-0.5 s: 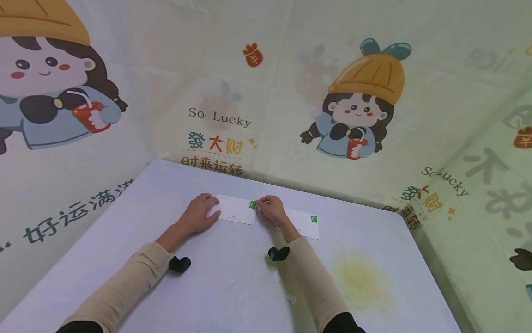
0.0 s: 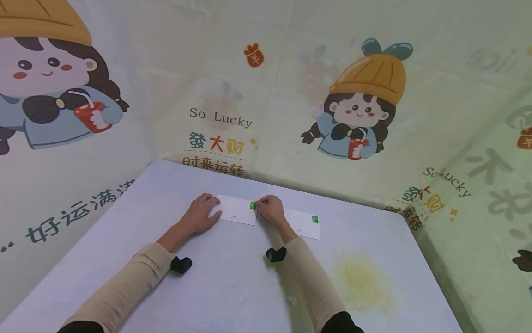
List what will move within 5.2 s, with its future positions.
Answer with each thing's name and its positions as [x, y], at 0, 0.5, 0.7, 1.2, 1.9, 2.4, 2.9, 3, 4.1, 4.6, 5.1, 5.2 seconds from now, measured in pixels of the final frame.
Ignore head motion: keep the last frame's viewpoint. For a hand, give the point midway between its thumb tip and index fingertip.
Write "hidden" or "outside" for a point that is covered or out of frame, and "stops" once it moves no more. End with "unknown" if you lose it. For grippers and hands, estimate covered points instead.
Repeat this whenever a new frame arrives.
right hand: [256, 206] [257, 207] [257, 207] [257, 206] [255, 201] [246, 209] unknown

